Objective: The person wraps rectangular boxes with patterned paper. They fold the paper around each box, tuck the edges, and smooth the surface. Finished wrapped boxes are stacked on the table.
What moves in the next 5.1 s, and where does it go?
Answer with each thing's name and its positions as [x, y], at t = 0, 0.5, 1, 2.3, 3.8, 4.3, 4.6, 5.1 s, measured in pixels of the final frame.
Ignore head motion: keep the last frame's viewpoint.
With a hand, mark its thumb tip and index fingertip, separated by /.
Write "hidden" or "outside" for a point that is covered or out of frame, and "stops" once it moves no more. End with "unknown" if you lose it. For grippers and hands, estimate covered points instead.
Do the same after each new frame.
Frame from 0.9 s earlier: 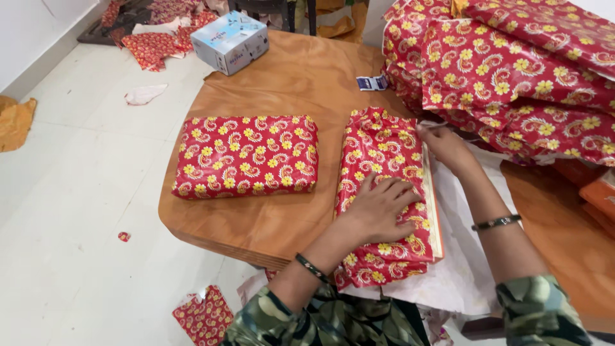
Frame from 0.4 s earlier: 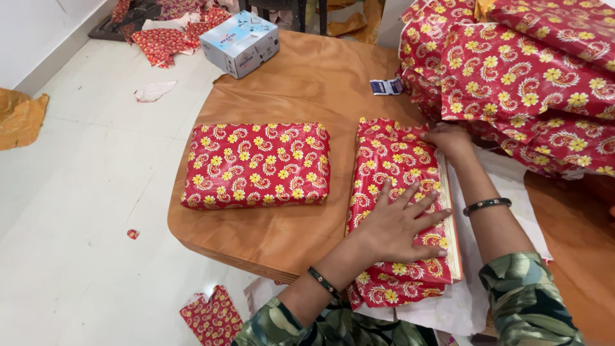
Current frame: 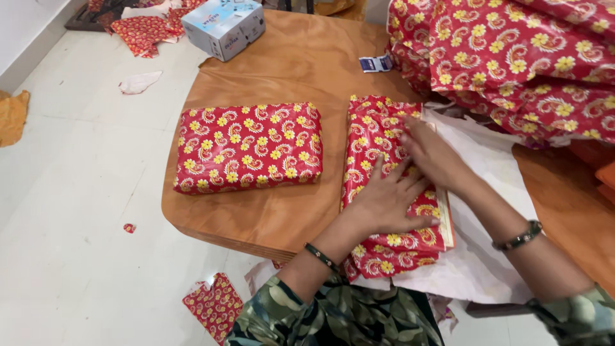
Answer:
left hand: [434, 221]/[429, 175] [420, 205]/[433, 178] [435, 223]/[432, 177] [431, 221]/[429, 176] [375, 161]/[372, 123] [376, 170]/[376, 120] stops
right hand: [406, 138]/[408, 117] [411, 270]/[412, 247] [402, 298]/[404, 281] [440, 145]/[437, 136] [392, 172]/[385, 162] [407, 169]/[402, 138] [400, 163]/[403, 134] [395, 135]/[402, 109]

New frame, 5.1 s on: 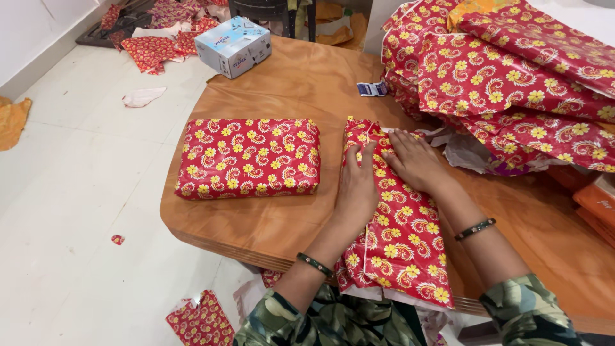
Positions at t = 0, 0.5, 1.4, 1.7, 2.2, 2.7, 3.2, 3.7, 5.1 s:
box partly wrapped in red floral paper: [391, 207] [391, 204] [391, 202] [393, 204] [392, 193] [391, 191] [389, 192] [387, 191] [380, 164]
left hand: [368, 181]/[371, 141] [368, 181]/[372, 139] [369, 178]/[372, 138] [374, 175]/[373, 139] [370, 166]/[373, 135] [374, 164]/[372, 152] [374, 168]/[368, 151] [369, 165]/[357, 143] [361, 143]/[348, 125]
right hand: [387, 155]/[394, 132] [424, 122]/[415, 129] [409, 139]/[416, 127] [387, 169]/[397, 145] [386, 158]/[396, 136] [385, 158]/[396, 135] [384, 159]/[395, 137] [382, 158]/[392, 137] [369, 234]/[367, 204]

